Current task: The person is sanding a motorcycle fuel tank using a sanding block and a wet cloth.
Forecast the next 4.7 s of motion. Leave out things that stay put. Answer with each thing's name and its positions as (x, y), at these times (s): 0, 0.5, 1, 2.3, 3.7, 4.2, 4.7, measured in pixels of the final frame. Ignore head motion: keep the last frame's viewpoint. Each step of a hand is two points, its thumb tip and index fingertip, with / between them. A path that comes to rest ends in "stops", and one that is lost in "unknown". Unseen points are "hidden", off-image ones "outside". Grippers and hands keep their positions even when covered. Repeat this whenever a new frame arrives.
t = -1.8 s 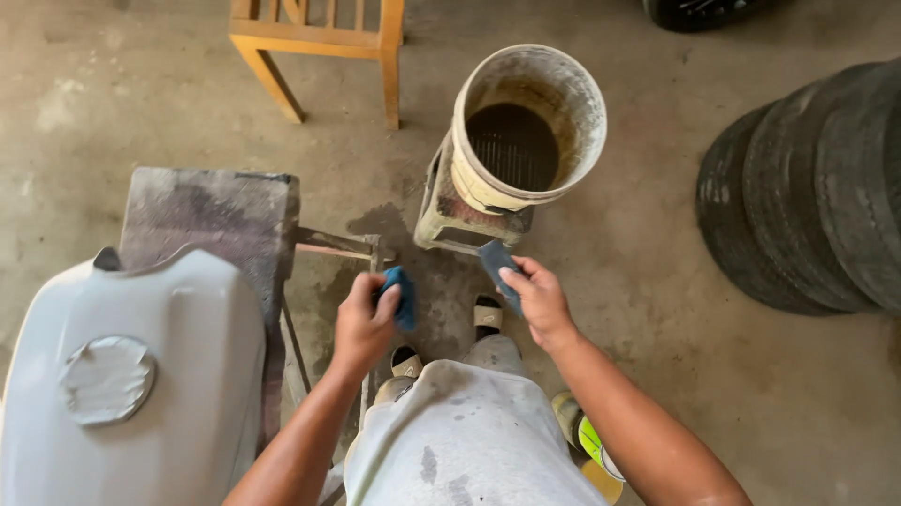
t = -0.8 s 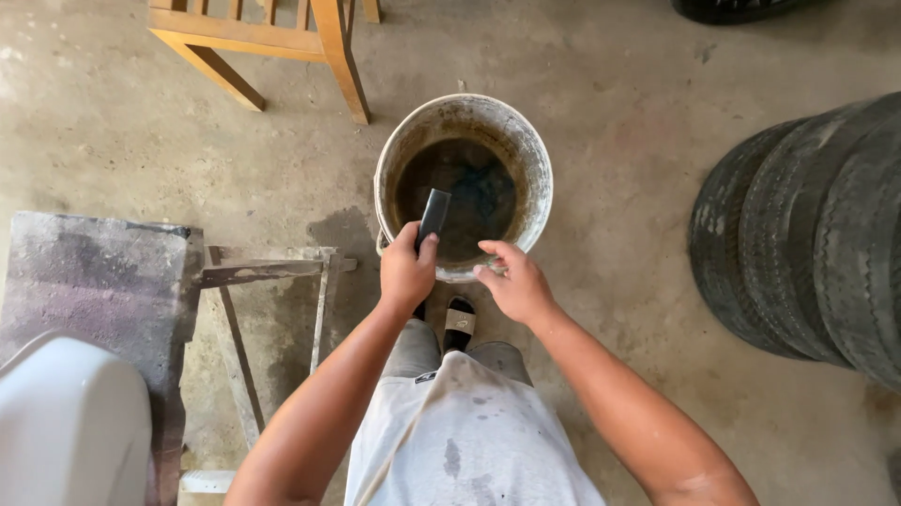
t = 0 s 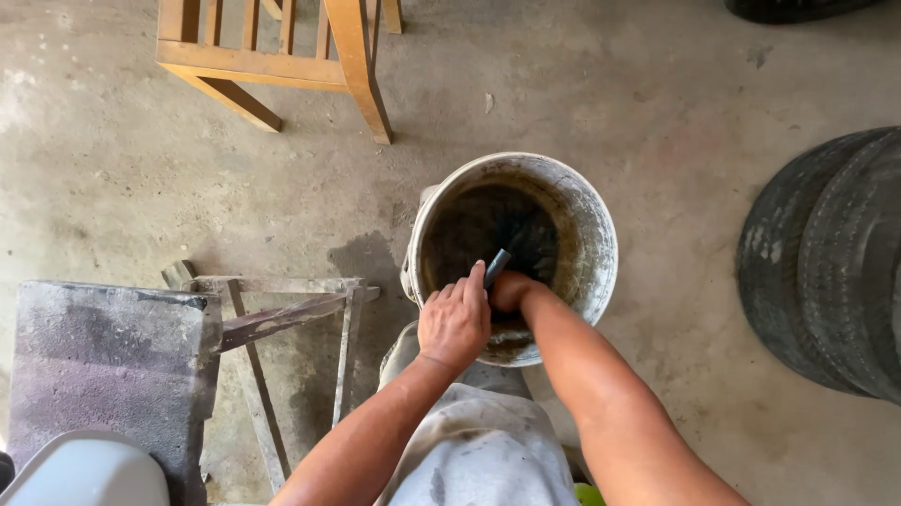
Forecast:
blue cloth: (524, 246) (531, 292) (503, 271) (513, 237) (523, 235) (493, 222) (504, 260)
dark sanding block: (494, 270) (473, 245) (489, 277) (492, 257) (478, 252) (452, 261) (453, 245)
left hand: (483, 294)/(478, 261) (475, 258)/(466, 237) (502, 289)/(503, 264) (495, 273)/(494, 248) (484, 269)/(485, 247) (457, 271)/(451, 250) (457, 259)/(448, 238)
right hand: (487, 288)/(485, 279) (571, 312)/(561, 296) (512, 224)/(517, 232) (512, 205)/(509, 226) (539, 204)/(526, 214) (492, 214)/(508, 195) (541, 262)/(527, 250)

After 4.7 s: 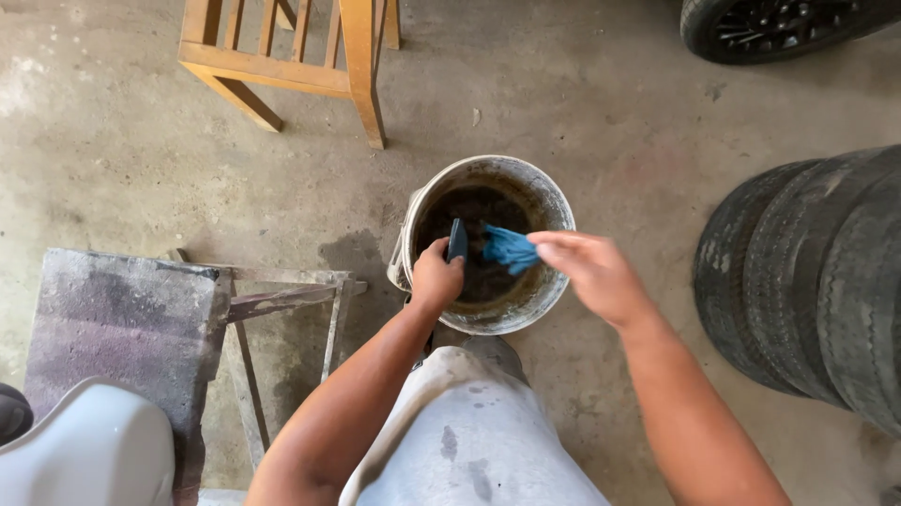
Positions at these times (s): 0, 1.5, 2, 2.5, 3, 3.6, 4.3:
blue cloth: (510, 249) (527, 222) (476, 273) (259, 465) outside outside outside
dark sanding block: (456, 245) (516, 253) (488, 317) outside outside outside outside
left hand: (460, 258)/(450, 238) (523, 261)/(518, 237) (490, 318)/(483, 294) outside/(285, 505) outside outside outside
right hand: (544, 249)/(530, 240) (516, 203)/(522, 208) (464, 256)/(466, 266) (263, 469)/(243, 446) outside outside outside

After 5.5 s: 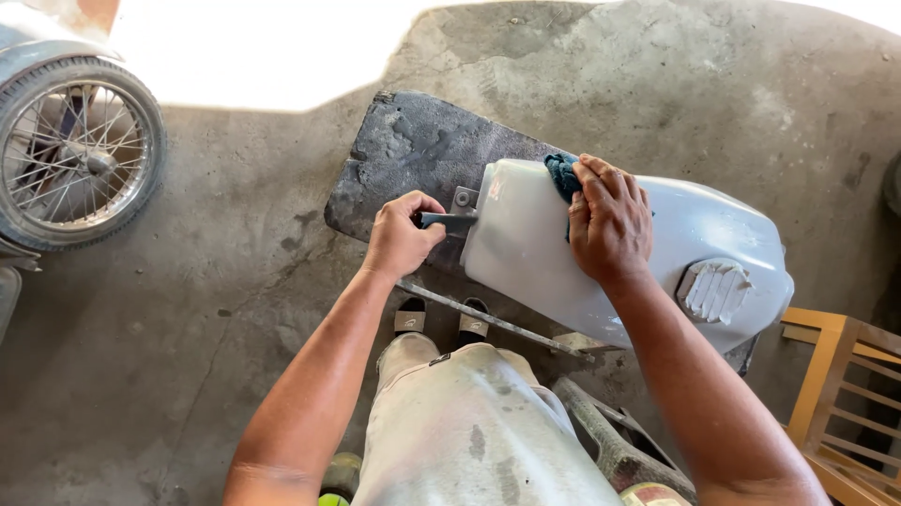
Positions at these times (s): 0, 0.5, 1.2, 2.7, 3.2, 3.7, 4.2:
dark sanding block: (445, 222) (482, 196) (503, 162) (504, 159) (476, 246) (482, 230) (500, 212)
left hand: (441, 225)/(439, 214) (490, 202)/(474, 181) (499, 180)/(497, 159) (501, 178)/(498, 161) (475, 273)/(475, 252) (479, 257)/(480, 234) (494, 237)/(497, 215)

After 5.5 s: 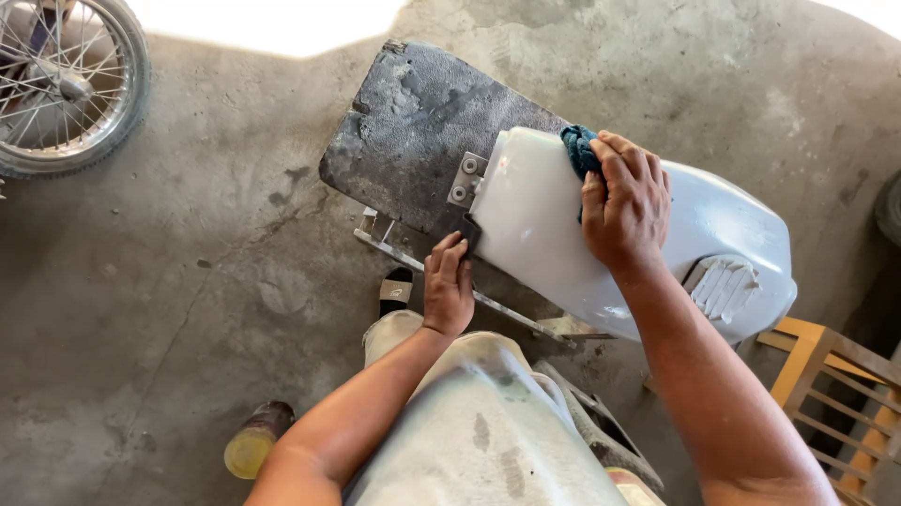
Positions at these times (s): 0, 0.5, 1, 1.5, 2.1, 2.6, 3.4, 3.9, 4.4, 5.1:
dark sanding block: (466, 235) (465, 266) (458, 252) (452, 256) (451, 239) (459, 246) (468, 241) (467, 234) (471, 246) (463, 265)
left hand: (467, 261)/(467, 239) (466, 271)/(465, 258) (459, 261)/(455, 247) (448, 271)/(446, 245) (461, 242)/(452, 229) (465, 250)/(459, 236) (473, 246)/(467, 228) (471, 246)/(465, 231) (472, 249)/(467, 232) (465, 258)/(461, 250)

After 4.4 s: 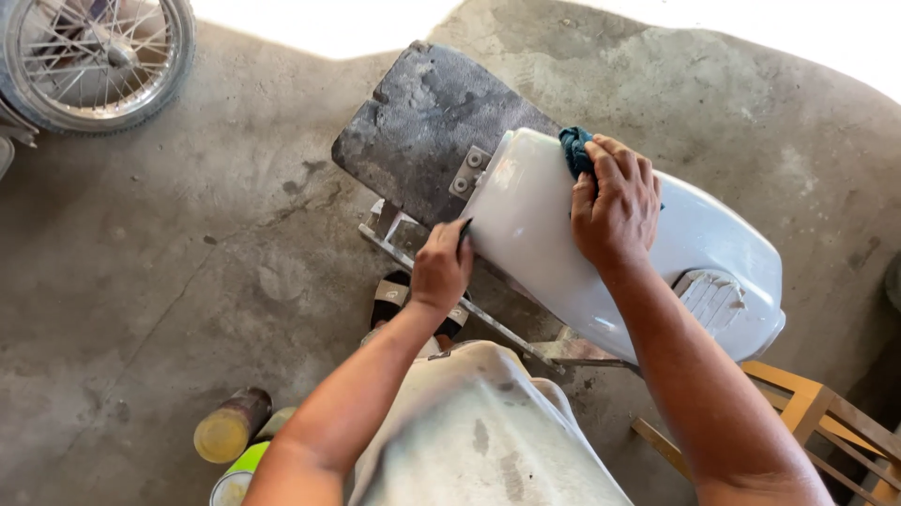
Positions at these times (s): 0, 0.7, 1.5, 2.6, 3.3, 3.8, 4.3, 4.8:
blue cloth: (576, 152) (571, 151) (573, 148) (588, 143) (592, 138) stops
dark sanding block: (463, 232) (455, 253) (476, 226) (509, 151) (529, 136) (525, 138) (528, 143) (528, 151)
left hand: (465, 234)/(462, 218) (457, 246)/(455, 240) (477, 228)/(473, 209) (499, 177)/(507, 157) (522, 154)/(539, 124) (512, 160)/(519, 135) (514, 165)/(528, 135) (508, 181)/(527, 146)
right hand: (586, 178)/(589, 146) (581, 178)/(584, 146) (583, 176)/(586, 144) (593, 171)/(603, 137) (598, 161)/(608, 132) (597, 158)/(609, 127) stops

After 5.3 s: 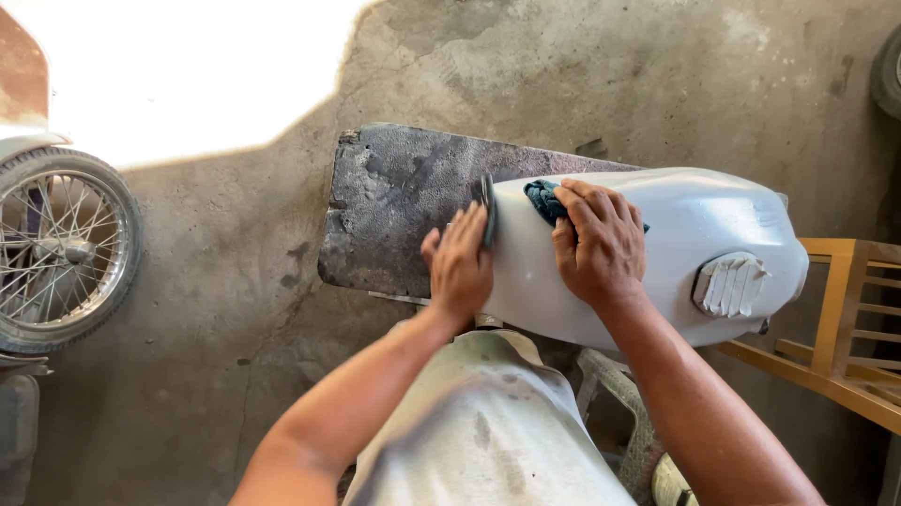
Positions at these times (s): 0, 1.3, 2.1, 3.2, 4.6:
blue cloth: (546, 202) (569, 210) (505, 245) (582, 207) (584, 202)
dark sanding block: (487, 211) (481, 212) (468, 302) (521, 254) (503, 191)
left hand: (481, 249)/(479, 208) (482, 222)/(477, 193) (470, 327)/(459, 301) (542, 299)/(516, 251) (550, 257)/(502, 195)
right hand: (562, 221)/(559, 190) (593, 213)/(588, 188) (514, 279)/(498, 247) (596, 226)/(599, 197) (598, 220)/(599, 193)

